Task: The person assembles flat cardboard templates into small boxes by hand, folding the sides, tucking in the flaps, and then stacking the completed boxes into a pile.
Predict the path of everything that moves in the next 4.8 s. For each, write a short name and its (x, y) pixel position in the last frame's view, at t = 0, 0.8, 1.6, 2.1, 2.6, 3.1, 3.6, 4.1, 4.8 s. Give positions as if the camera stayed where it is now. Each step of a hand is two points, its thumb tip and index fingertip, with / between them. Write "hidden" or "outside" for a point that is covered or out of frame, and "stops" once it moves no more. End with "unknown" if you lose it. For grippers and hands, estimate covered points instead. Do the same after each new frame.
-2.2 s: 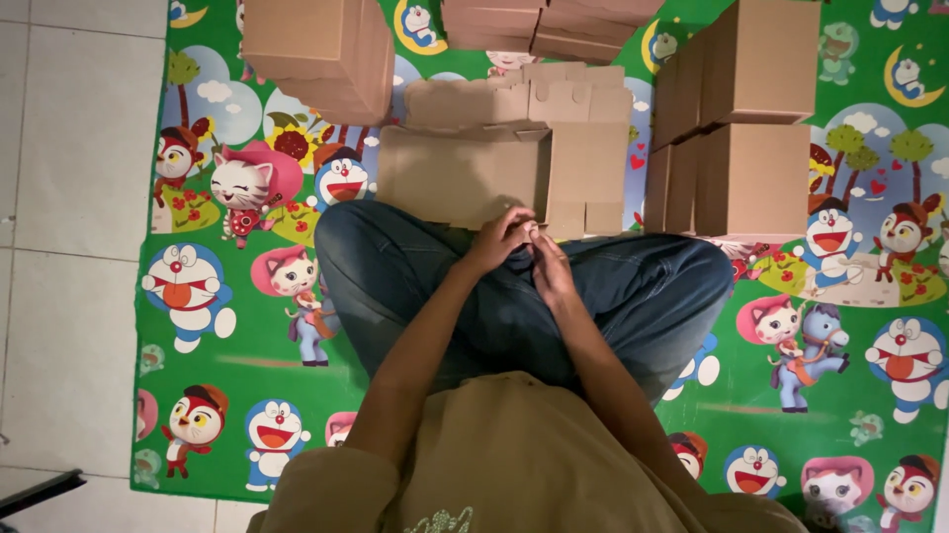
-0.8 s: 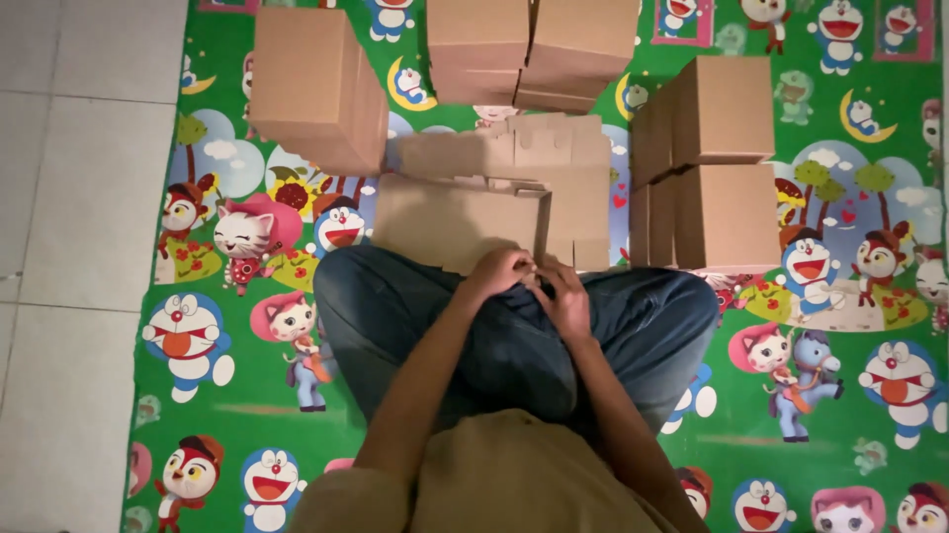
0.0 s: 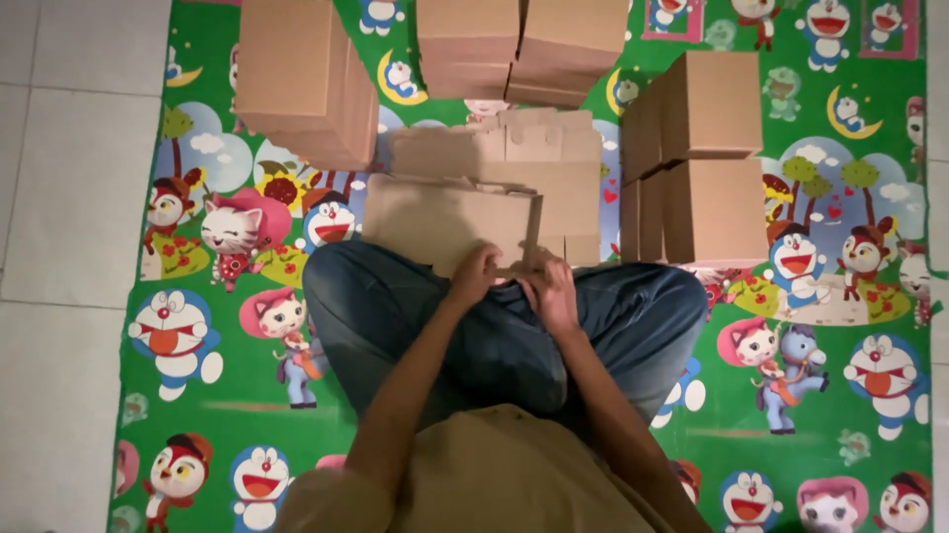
brown cardboard box template: (452, 227) (453, 228) (501, 183) (494, 186) (489, 190) (480, 192) (474, 193) (472, 193) (477, 187)
left hand: (499, 260)/(504, 252) (432, 233)/(441, 226) (442, 232)/(449, 222) (533, 272)/(520, 263) (525, 276)/(514, 268) (523, 276)/(513, 265) (522, 275)/(512, 245) (512, 265)/(513, 255) (518, 261)/(504, 259)
right hand: (514, 280)/(521, 277) (512, 286)/(507, 277) (504, 259)/(520, 229) (533, 262)/(535, 257) (527, 265)/(530, 260) (519, 272)/(524, 266) (515, 268)/(516, 261) (513, 269)/(519, 261) (516, 266)/(526, 255)

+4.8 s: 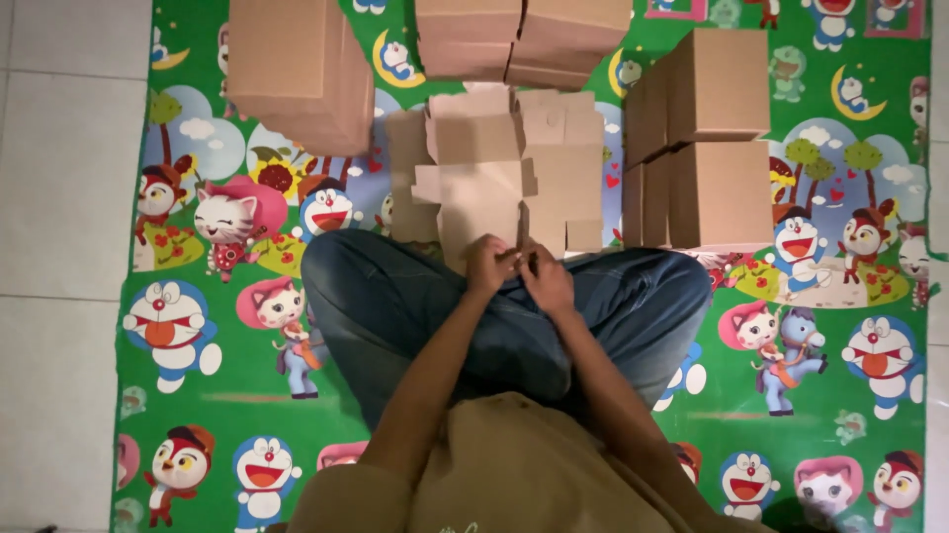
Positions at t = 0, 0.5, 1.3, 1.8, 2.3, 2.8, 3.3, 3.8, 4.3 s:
brown cardboard box template: (479, 178) (477, 175) (506, 180) (474, 199) stops
left hand: (520, 253)/(506, 251) (499, 261)/(498, 254) (467, 218)/(466, 204) (460, 226)/(455, 225) (486, 244)/(485, 238) (491, 246)/(491, 235) (478, 247)/(498, 238) (467, 255)/(486, 237) (475, 259)/(479, 246)
right hand: (519, 259)/(528, 247) (536, 242)/(542, 255) (498, 219)/(483, 234) (500, 255)/(509, 256) (492, 253)/(496, 254) (492, 252)/(495, 257) (490, 251)/(494, 252) stops

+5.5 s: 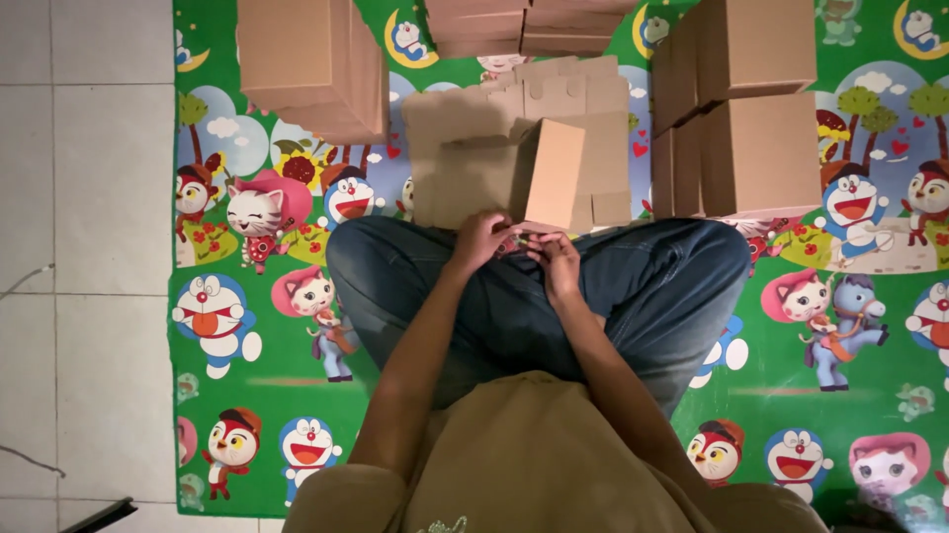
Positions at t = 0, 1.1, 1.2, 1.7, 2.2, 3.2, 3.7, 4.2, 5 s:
brown cardboard box template: (519, 181) (477, 174) (468, 172) (489, 192) (477, 187) (492, 180) (487, 181) (506, 177) (535, 175)
left hand: (517, 229)/(510, 222) (466, 208)/(471, 193) (495, 201)/(494, 196) (502, 170)/(497, 169) (529, 213)/(524, 206) (552, 221)/(543, 212) (547, 219)/(536, 204) (552, 222)/(555, 204) (504, 216)/(486, 197)
right hand: (544, 241)/(541, 234) (550, 204)/(531, 172) (549, 222)/(529, 188) (560, 245)/(537, 216) (552, 218)/(549, 216) (559, 232)/(563, 234) (555, 227)/(557, 218) (558, 218)/(563, 215) (574, 210)/(574, 210)

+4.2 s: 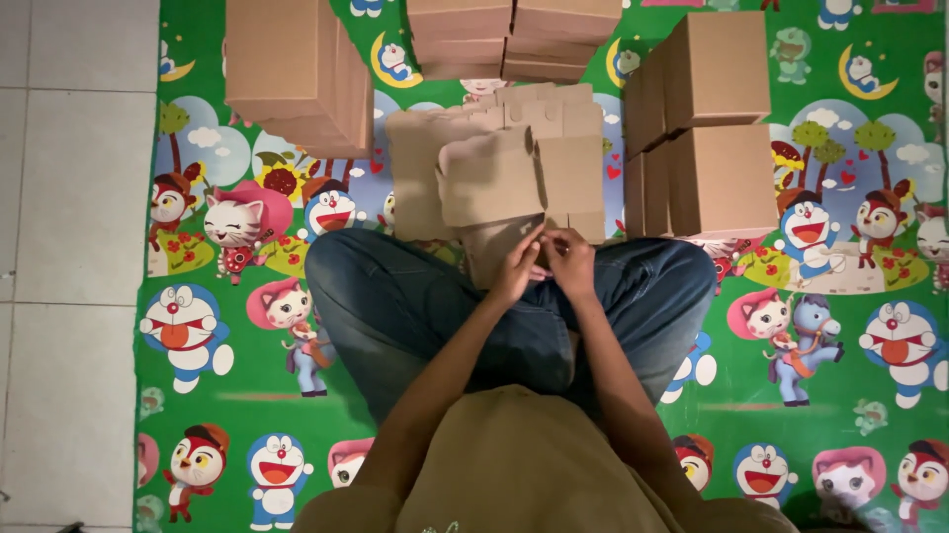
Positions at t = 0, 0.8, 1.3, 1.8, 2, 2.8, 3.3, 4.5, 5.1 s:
brown cardboard box template: (492, 200) (519, 199) (515, 205) (518, 204) (513, 202) (514, 229) (488, 230) (508, 237) (511, 235)
left hand: (536, 243)/(539, 227) (489, 237)/(471, 219) (488, 242)/(468, 221) (489, 240)/(469, 221) (484, 242)/(464, 219) (473, 236)/(464, 212) (474, 230)/(465, 225) (486, 245)/(482, 244) (482, 239)/(460, 213)
right hand: (542, 240)/(547, 236) (556, 232)/(557, 233) (555, 234)/(555, 237) (552, 236)/(556, 232) (556, 236)/(557, 226) (533, 246)/(536, 233) (537, 248)/(544, 216) stops

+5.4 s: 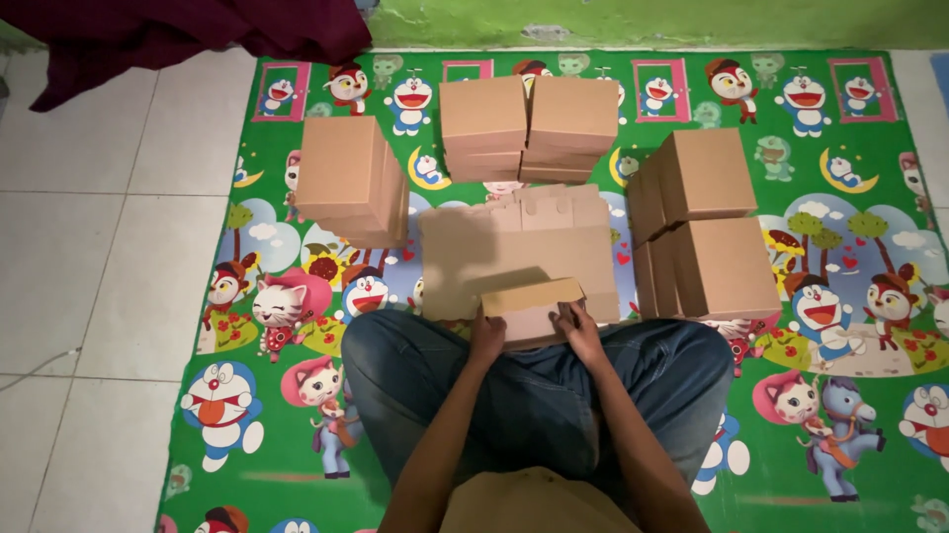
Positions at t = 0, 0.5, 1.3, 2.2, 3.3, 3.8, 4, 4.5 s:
brown cardboard box template: (532, 311) (534, 312) (536, 311) (527, 282) (512, 315) (505, 309) (499, 309) (505, 315)
left hand: (507, 318)/(484, 299) (506, 318)/(486, 296) (491, 315)/(479, 294) (500, 316)/(485, 286) (539, 300)/(520, 287) (527, 309)/(518, 305) (523, 313)/(516, 308) (530, 322)/(521, 313)
right hand: (554, 318)/(563, 300) (551, 316)/(562, 299) (579, 299)/(594, 274) (576, 219)/(573, 218) (560, 304)/(551, 289) (536, 311)/(536, 302) (529, 311)/(529, 303) (539, 315)/(542, 310)

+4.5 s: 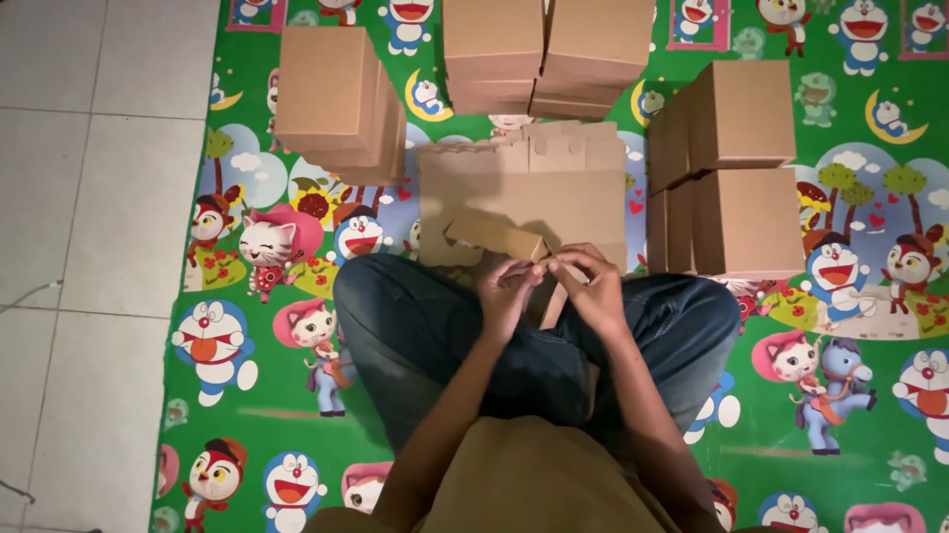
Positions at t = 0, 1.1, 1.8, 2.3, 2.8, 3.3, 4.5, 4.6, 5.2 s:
brown cardboard box template: (515, 264) (530, 255) (521, 244) (541, 249) (545, 232) (536, 237) (533, 240) (532, 231) (530, 233)
left hand: (539, 271)/(530, 260) (552, 279)/(538, 275) (555, 265)/(544, 244) (475, 241)/(449, 205) (504, 234)/(488, 206) (493, 286)/(477, 255) (514, 311)/(511, 308) (507, 300)/(502, 300) (505, 309)/(518, 296)
right hand: (552, 267)/(555, 261) (542, 285)/(562, 251) (558, 263)/(566, 217) (594, 236)/(597, 202) (584, 209)/(591, 176) (507, 304)/(512, 303) (538, 311)/(534, 304) (536, 307)/(532, 302) (528, 310)/(526, 313)

